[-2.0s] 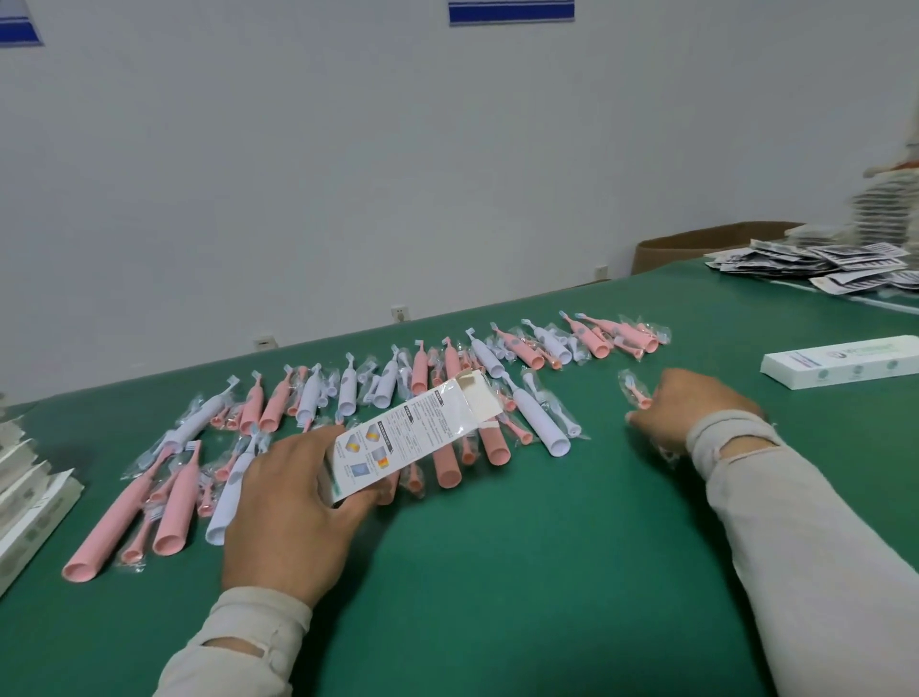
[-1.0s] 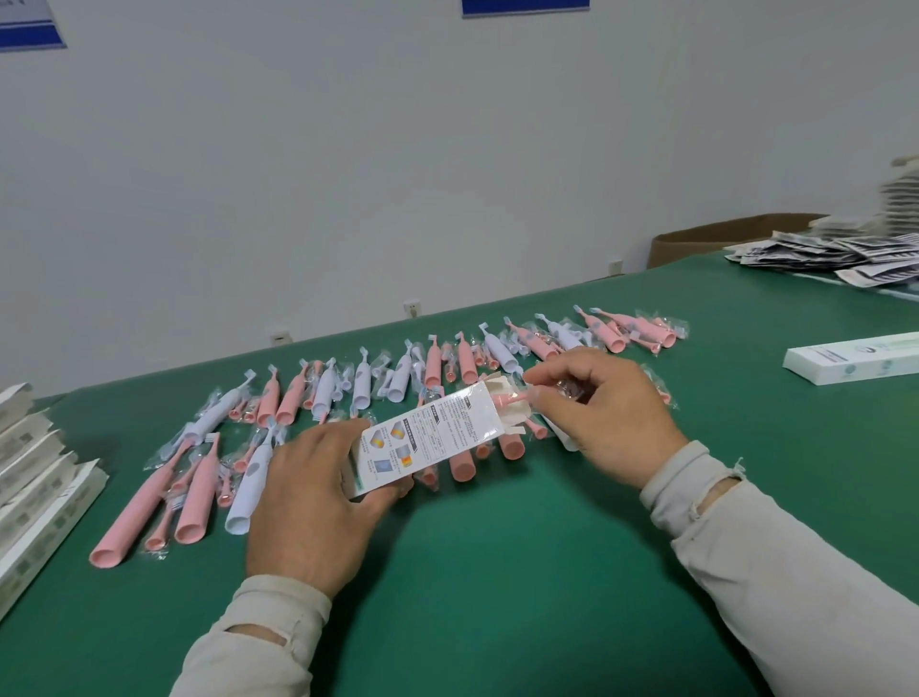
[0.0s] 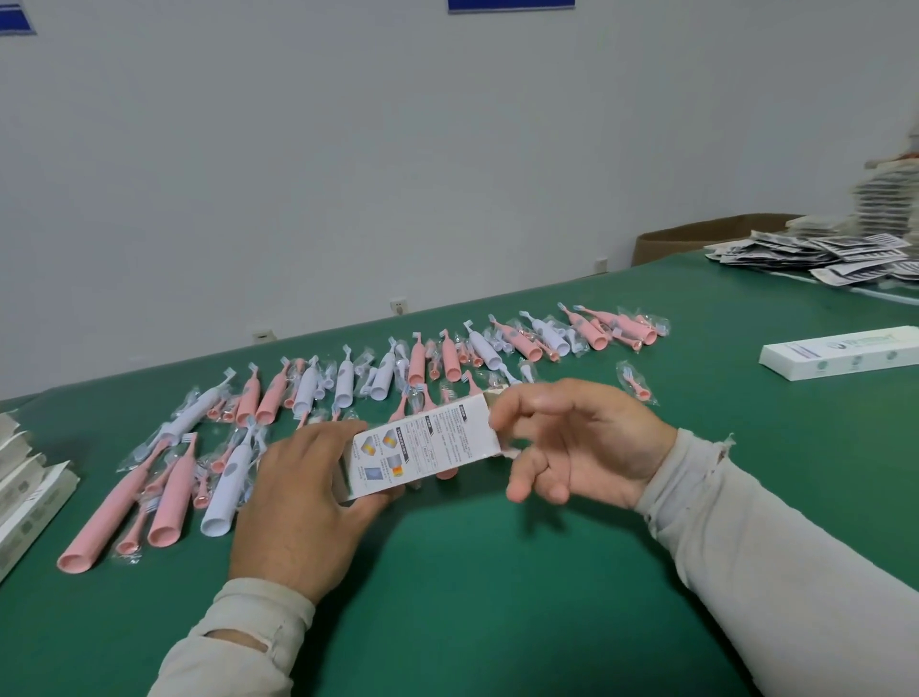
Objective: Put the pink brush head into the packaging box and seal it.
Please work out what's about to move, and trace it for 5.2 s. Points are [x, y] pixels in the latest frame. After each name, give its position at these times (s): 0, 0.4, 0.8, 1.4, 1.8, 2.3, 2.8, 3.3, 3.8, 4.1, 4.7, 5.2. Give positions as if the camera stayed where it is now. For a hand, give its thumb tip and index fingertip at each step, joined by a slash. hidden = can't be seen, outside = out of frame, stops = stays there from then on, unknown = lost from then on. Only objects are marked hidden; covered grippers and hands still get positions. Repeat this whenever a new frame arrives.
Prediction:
white toothbrush packaging box: [416, 447] [406, 431] [397, 424] [395, 424] [400, 430] [408, 438] [412, 445] [406, 433] [409, 437] [408, 443] [406, 430] [413, 417]
wrapped pink brush head: [633, 382] [627, 375] [637, 391] [529, 366] [501, 382] [482, 394] hidden hidden hidden hidden hidden hidden
left hand: [395, 487]/[366, 428] [374, 474]/[342, 420] [362, 468]/[327, 418] [360, 467]/[327, 412] [369, 470]/[336, 416] [385, 476]/[350, 420] [388, 483]/[358, 427] [377, 479]/[348, 424] [386, 478]/[353, 422] [390, 484]/[359, 424] [386, 474]/[354, 420] [390, 473]/[351, 409]
right hand: [521, 400]/[493, 425] [642, 388]/[634, 393] [641, 411]/[648, 402] [528, 355]/[525, 332] [508, 376]/[525, 358] [482, 397]/[483, 396] [495, 461]/[485, 479] [513, 420]/[486, 342] [507, 445]/[461, 378] [487, 424]/[470, 384] [484, 390]/[480, 372] [472, 403]/[470, 381]

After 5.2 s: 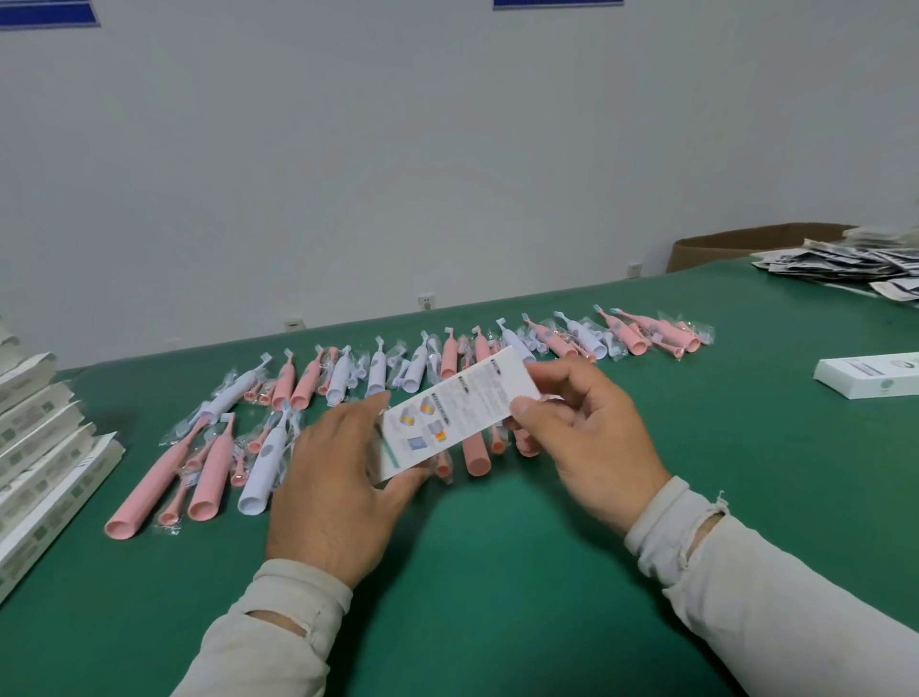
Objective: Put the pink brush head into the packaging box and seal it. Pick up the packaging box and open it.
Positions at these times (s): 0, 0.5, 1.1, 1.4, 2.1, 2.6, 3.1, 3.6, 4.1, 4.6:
white toothbrush packaging box: [452, 411] [546, 376] outside outside outside hidden hidden hidden hidden hidden
white toothbrush packaging box: hidden hidden hidden hidden hidden outside outside outside [225, 231] [476, 355]
left hand: [426, 466]/[390, 399] [511, 498]/[475, 409] [495, 488]/[493, 476] [496, 491]/[496, 479] [493, 491]/[500, 478] [379, 468]/[383, 469] [61, 416]/[8, 363] outside [174, 334]/[194, 337] [435, 414]/[427, 409]
right hand: [513, 400]/[513, 377] [511, 394]/[509, 398] [900, 407]/outside [891, 405]/outside [876, 407]/[902, 375] [432, 428]/[425, 423] [428, 470]/[424, 483] [423, 469]/[419, 485] [413, 421]/[409, 432] [487, 387]/[458, 376]

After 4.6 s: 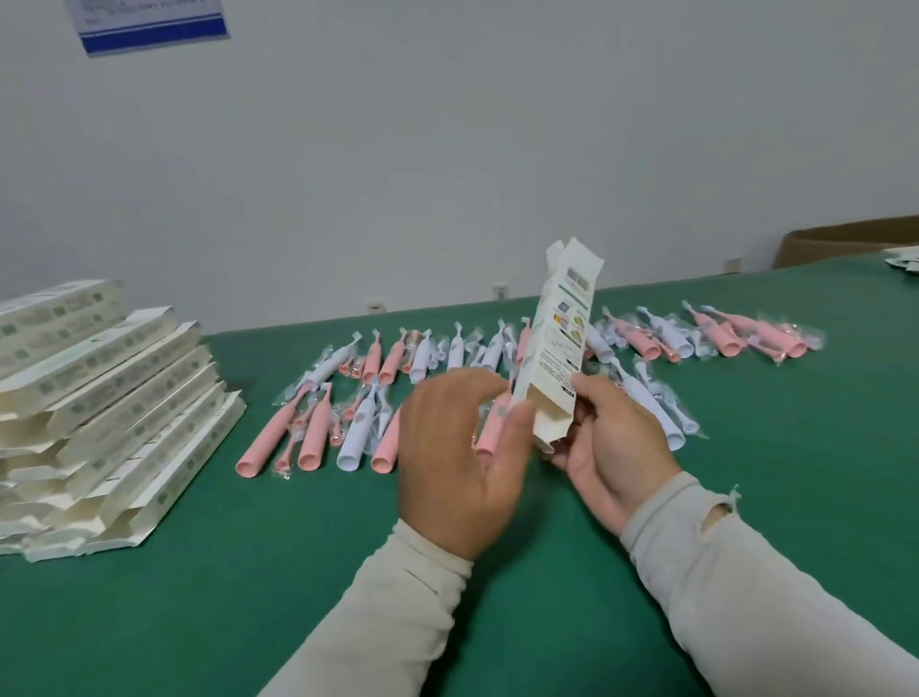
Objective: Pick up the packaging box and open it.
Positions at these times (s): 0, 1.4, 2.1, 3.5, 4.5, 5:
white toothbrush packaging box: [557, 345] [407, 403] [395, 400] [413, 376] [474, 371] [486, 403]
left hand: [519, 396]/[511, 391] [393, 376]/[459, 385] [376, 376]/[437, 380] [387, 360]/[459, 366] [496, 408]/[471, 339] [506, 446]/[484, 367]
right hand: [566, 377]/[538, 364] [466, 451]/[475, 450] [466, 450]/[454, 434] [467, 446]/[481, 437] [549, 358]/[520, 319] [569, 374]/[534, 335]

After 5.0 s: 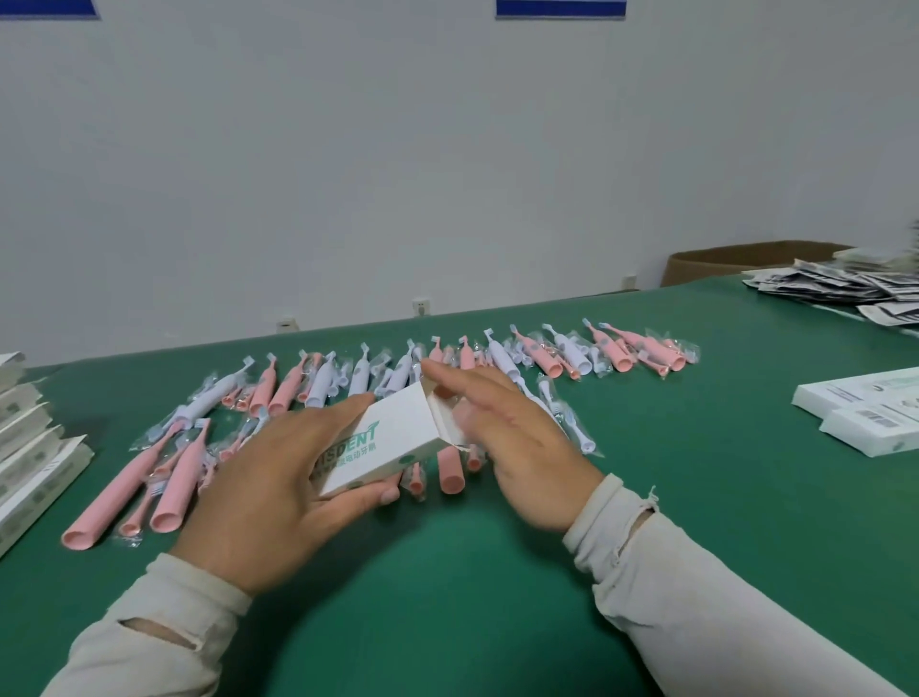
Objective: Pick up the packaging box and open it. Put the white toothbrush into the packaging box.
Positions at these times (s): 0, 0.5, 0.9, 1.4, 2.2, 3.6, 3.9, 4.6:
white toothbrush packaging box: [376, 438] [378, 447] [358, 432] [365, 434] [336, 455] [330, 458] [338, 455] [388, 420]
white electric toothbrush: [543, 411] [543, 411] [548, 431] [565, 433] [518, 377] [438, 436] hidden hidden
left hand: [390, 491]/[371, 399] [394, 495]/[373, 398] [374, 473]/[346, 394] [381, 472]/[352, 398] [376, 491]/[361, 409] [373, 487]/[360, 407] [377, 487]/[361, 405] [349, 469]/[326, 399]
right hand: [458, 406]/[422, 364] [450, 453]/[412, 380] [551, 405]/[558, 396] [563, 425]/[582, 415] [521, 367]/[516, 358] [447, 438]/[436, 428] [459, 429]/[430, 419] [460, 401]/[462, 400]

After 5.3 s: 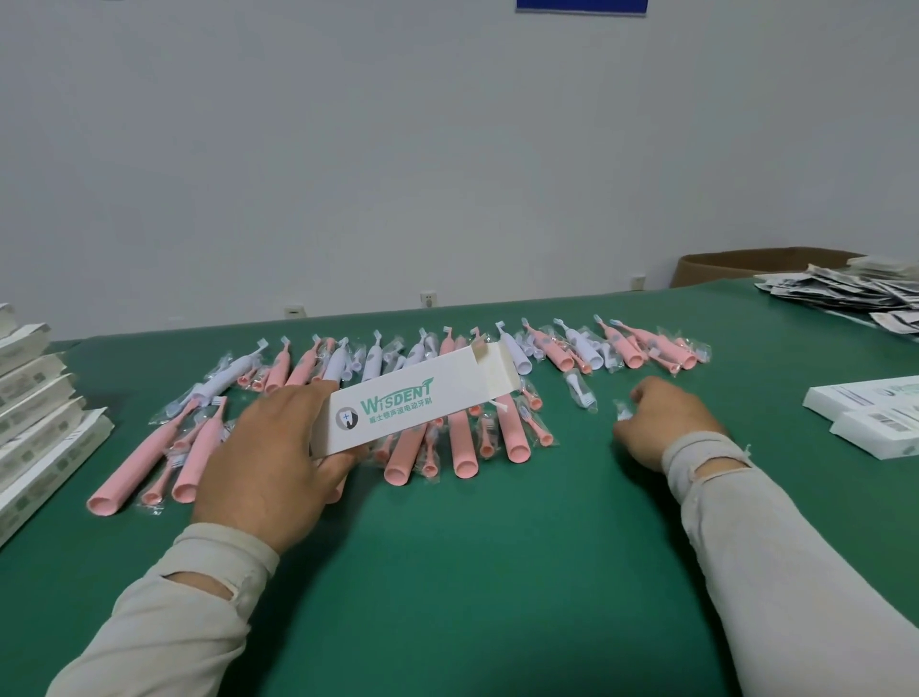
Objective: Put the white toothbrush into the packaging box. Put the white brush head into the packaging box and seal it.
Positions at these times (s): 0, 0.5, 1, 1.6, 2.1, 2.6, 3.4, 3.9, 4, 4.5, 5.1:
white toothbrush packaging box: [406, 398] [408, 406] [416, 410] [414, 414] [400, 393] [399, 395] [398, 409] [412, 417] stops
wrapped white brush head: [623, 412] [526, 363] [512, 380] hidden hidden hidden hidden hidden hidden hidden hidden
wrapped white brush head: [580, 389] hidden hidden hidden [578, 387] [593, 384] [505, 384] hidden hidden hidden hidden
left hand: [359, 444]/[338, 387] [371, 447]/[345, 381] [372, 452]/[352, 383] [368, 456]/[353, 387] [353, 438]/[330, 381] [354, 439]/[329, 383] [352, 448]/[335, 392] [365, 454]/[352, 386] [366, 450]/[353, 385] [368, 452]/[354, 388] [373, 458]/[353, 390]
right hand: [627, 420]/[632, 401] [534, 349]/[546, 332] [529, 354]/[532, 340] [512, 394]/[506, 386] [596, 370]/[591, 367] [610, 406]/[617, 412] [528, 390]/[516, 378] [509, 389]/[502, 388] [507, 388]/[494, 385] [508, 423]/[506, 343] [508, 407]/[480, 368]

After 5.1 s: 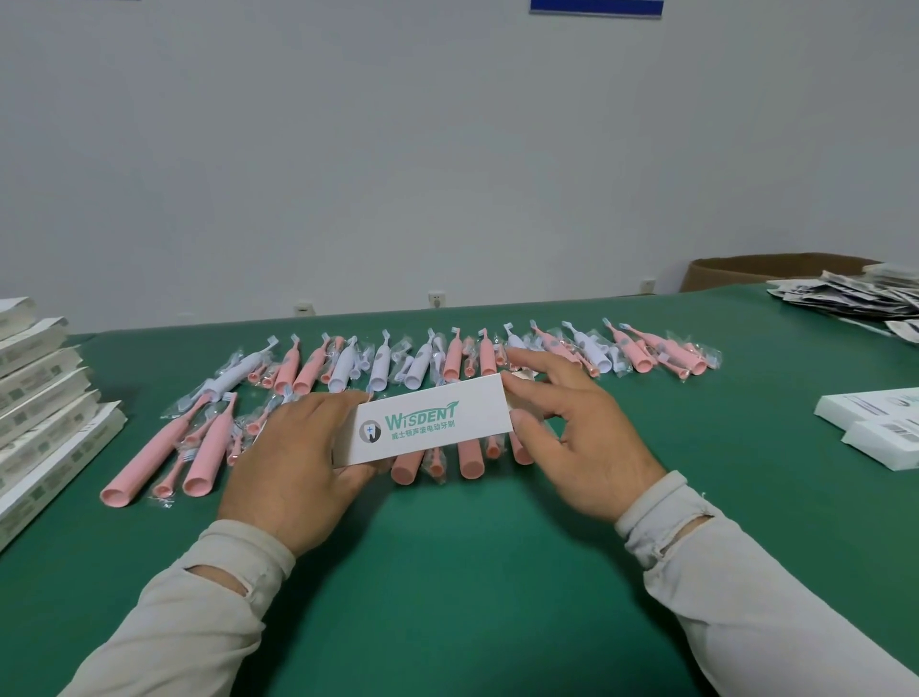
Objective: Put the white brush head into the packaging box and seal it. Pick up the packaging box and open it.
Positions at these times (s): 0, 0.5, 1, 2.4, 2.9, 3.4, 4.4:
white toothbrush packaging box: [422, 421] [420, 402] [424, 409] [833, 352] [880, 371] outside hidden
left hand: [381, 457]/[363, 389] [373, 448]/[352, 384] [375, 449]/[358, 380] [497, 501]/[491, 460] unknown
right hand: [516, 409]/[490, 370] [523, 379]/[531, 340] [513, 388]/[513, 387] [789, 359]/[797, 365] unknown

